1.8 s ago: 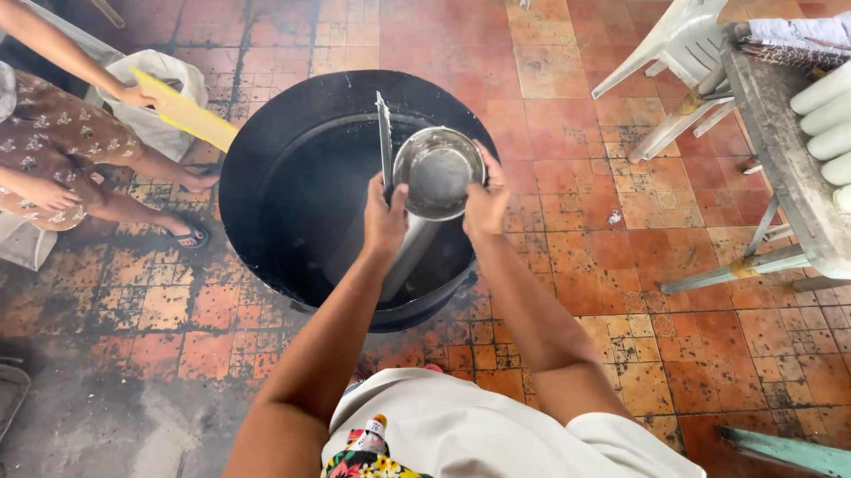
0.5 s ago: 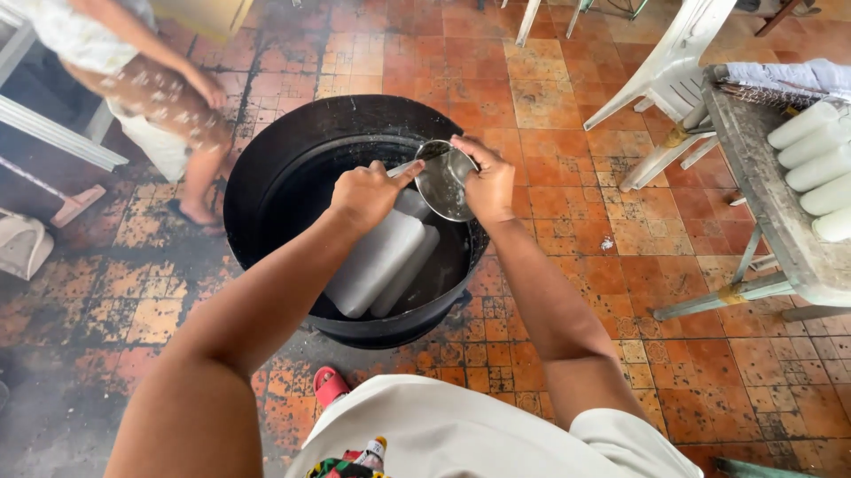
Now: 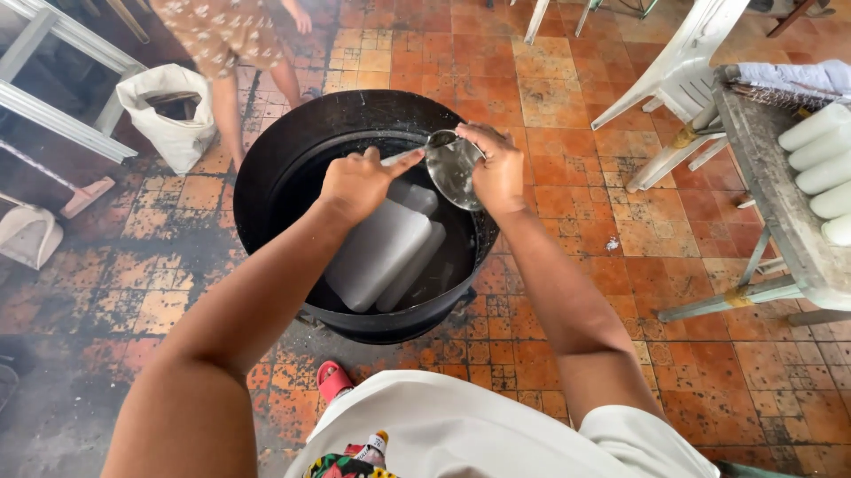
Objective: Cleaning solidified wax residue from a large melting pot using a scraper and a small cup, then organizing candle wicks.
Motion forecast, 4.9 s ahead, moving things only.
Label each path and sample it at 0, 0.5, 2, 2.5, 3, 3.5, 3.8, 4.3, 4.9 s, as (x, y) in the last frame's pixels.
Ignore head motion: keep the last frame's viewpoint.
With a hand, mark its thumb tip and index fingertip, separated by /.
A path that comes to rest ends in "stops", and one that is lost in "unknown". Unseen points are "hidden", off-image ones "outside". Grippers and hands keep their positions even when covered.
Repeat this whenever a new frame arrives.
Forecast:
small metal cup: (456, 169) (461, 161) (470, 135) (463, 165) (472, 206) (457, 215) stops
black-handled knife: (403, 157) (417, 150) hidden (441, 224) (379, 233) (424, 211) (405, 206) (378, 198) (395, 203)
left hand: (379, 172)/(419, 152) (375, 167)/(418, 149) (417, 193)/(442, 165) (413, 240)/(436, 220) (363, 274)/(369, 245) (403, 213)/(416, 212) (382, 189)/(381, 195) (365, 212)/(370, 203) (384, 215)/(387, 205)
right hand: (488, 156)/(458, 130) (495, 143)/(465, 119) (485, 151)/(466, 153) (475, 176)/(459, 171) (501, 227)/(491, 192) (490, 234)/(483, 200) (492, 231)/(483, 198) stops

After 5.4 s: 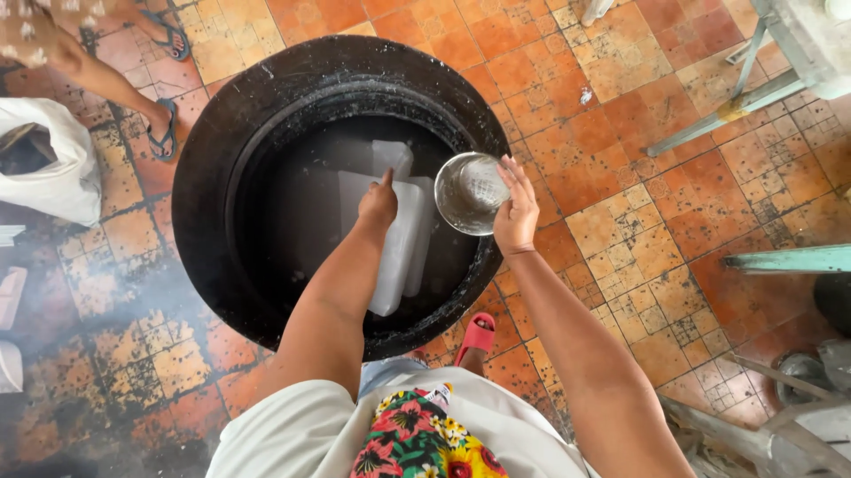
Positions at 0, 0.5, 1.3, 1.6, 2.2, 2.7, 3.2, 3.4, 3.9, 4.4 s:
small metal cup: (472, 193) (470, 193) (470, 195) (466, 192) (466, 195) (466, 199) (472, 191) (487, 182) (454, 277) (431, 258)
black-handled knife: (376, 204) (380, 227) (406, 197) (359, 240) (374, 230) (386, 223) (329, 256) (322, 280) (399, 250) hidden
left hand: (384, 203)/(388, 170) (365, 268)/(378, 234) (393, 206)/(398, 200) (344, 241)/(353, 240) (385, 179)/(388, 154) (376, 258)/(382, 229) (357, 305)/(363, 272) (365, 315)/(370, 287) (407, 265)/(417, 248) (382, 269)/(388, 250)
right hand: (514, 196)/(495, 166) (512, 198)/(492, 165) (510, 201)/(490, 167) (506, 198)/(487, 164) (505, 200)/(485, 166) (503, 202)/(482, 170) (511, 192)/(504, 164) (519, 218)/(532, 169) (480, 278)/(470, 274) (502, 267)/(480, 254)

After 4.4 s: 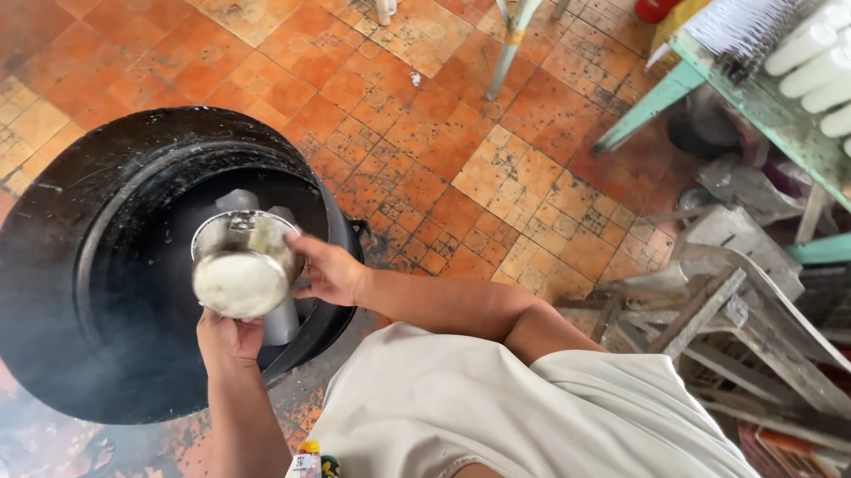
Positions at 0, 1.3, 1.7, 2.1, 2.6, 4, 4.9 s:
small metal cup: (246, 263) (296, 207) (288, 208) (211, 258) outside outside outside
black-handled knife: hidden (237, 415) (253, 426) (236, 421) outside outside outside
left hand: (220, 297)/(218, 279) (268, 458)/(250, 440) (275, 442)/(272, 438) (256, 440)/(239, 431) outside outside outside
right hand: (289, 236)/(280, 237) (315, 187)/(308, 196) (304, 188)/(295, 196) (227, 235)/(225, 234) outside outside outside

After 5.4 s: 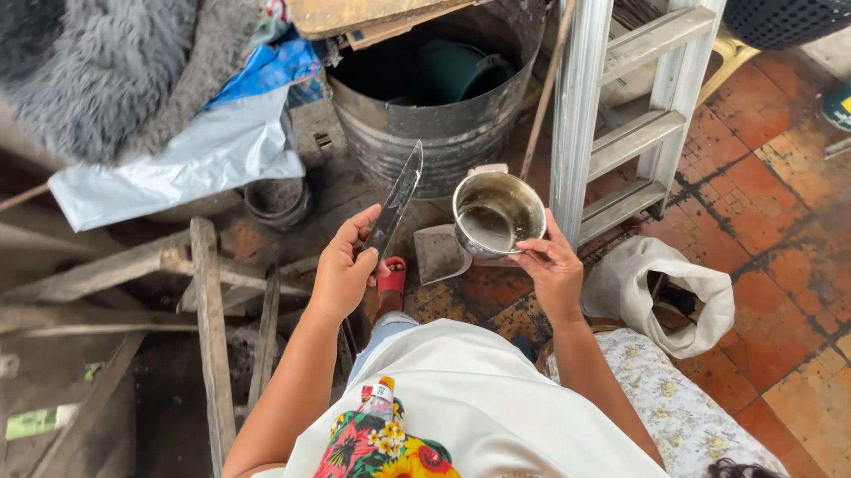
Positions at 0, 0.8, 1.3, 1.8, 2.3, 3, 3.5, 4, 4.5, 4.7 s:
small metal cup: (497, 214) (481, 56) (407, 78) hidden hidden hidden hidden hidden hidden hidden
black-handled knife: (394, 207) outside outside outside outside outside (386, 50) (491, 259) (465, 415) (482, 449)
scraper with red and wooden handle: hidden outside outside outside outside outside (468, 62) (498, 322) (440, 432) outside
left hand: (368, 254)/(376, 210) outside outside (329, 4)/outside (333, 9)/outside (325, 11)/outside (398, 65)/(408, 57) (471, 283)/(490, 287) (429, 383)/(461, 387) (457, 415)/(471, 426)
right hand: (512, 256)/(522, 246) (484, 90)/(494, 84) (415, 91)/(414, 82) (420, 79)/(422, 77) (409, 69)/(416, 40) outside (495, 122)/(471, 118) (508, 362)/(499, 318) (452, 392)/(481, 410) (460, 398)/(493, 447)

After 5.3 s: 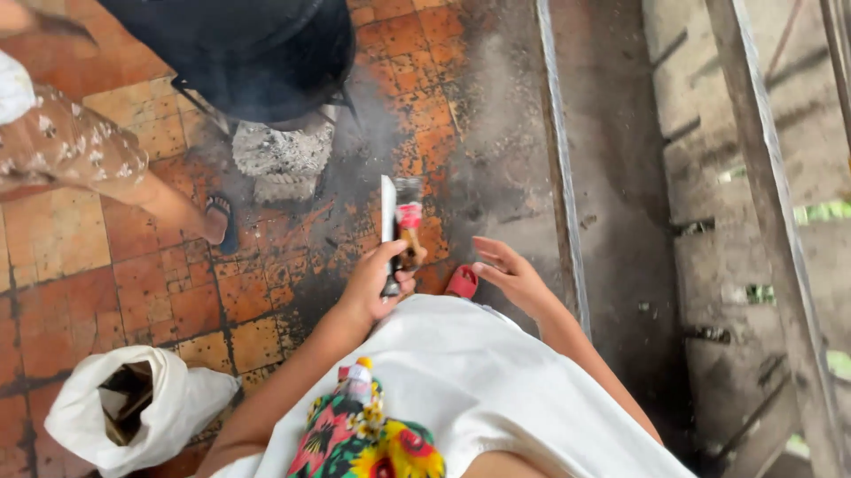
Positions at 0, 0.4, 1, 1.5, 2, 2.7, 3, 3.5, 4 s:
black-handled knife: (388, 232) (422, 72) outside outside outside outside outside outside outside
scraper with red and wooden handle: (410, 219) outside outside outside outside outside outside outside outside
left hand: (411, 241)/(402, 249) (441, 84)/(433, 91) outside outside outside outside outside outside outside
right hand: (471, 272)/(471, 242) (461, 127)/(455, 111) outside outside outside outside outside outside outside

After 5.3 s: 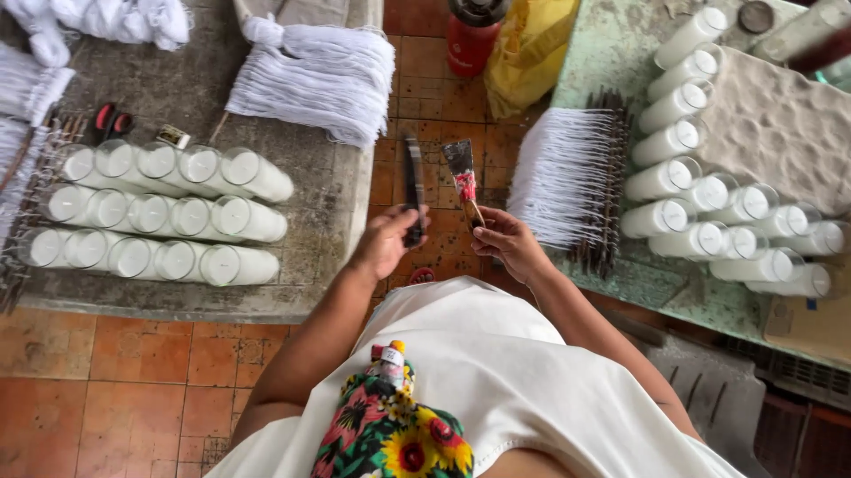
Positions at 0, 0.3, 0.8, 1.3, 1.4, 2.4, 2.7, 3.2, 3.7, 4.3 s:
black-handled knife: (414, 189) (418, 153) (470, 153) (501, 210) (490, 211) (536, 181) (641, 223) (845, 322) outside outside
scraper with red and wooden handle: (464, 183) (400, 168) (371, 181) (314, 239) (305, 255) stops
left hand: (414, 210)/(417, 205) (434, 188)/(432, 186) (400, 190)/(401, 177) (329, 268)/(330, 248) (318, 280)/(319, 264) (404, 229)/(405, 226) (458, 220)/(456, 218) (550, 251)/(551, 244) (555, 280)/(554, 274) (576, 269)/(581, 257)
right hand: (476, 233)/(476, 209) (439, 210)/(444, 187) (472, 165)/(471, 173) (502, 228)/(502, 219) (493, 230)/(494, 223) (507, 230)/(515, 201) (592, 260)/(606, 241) (785, 342)/(801, 332) outside (715, 306)/(736, 250)

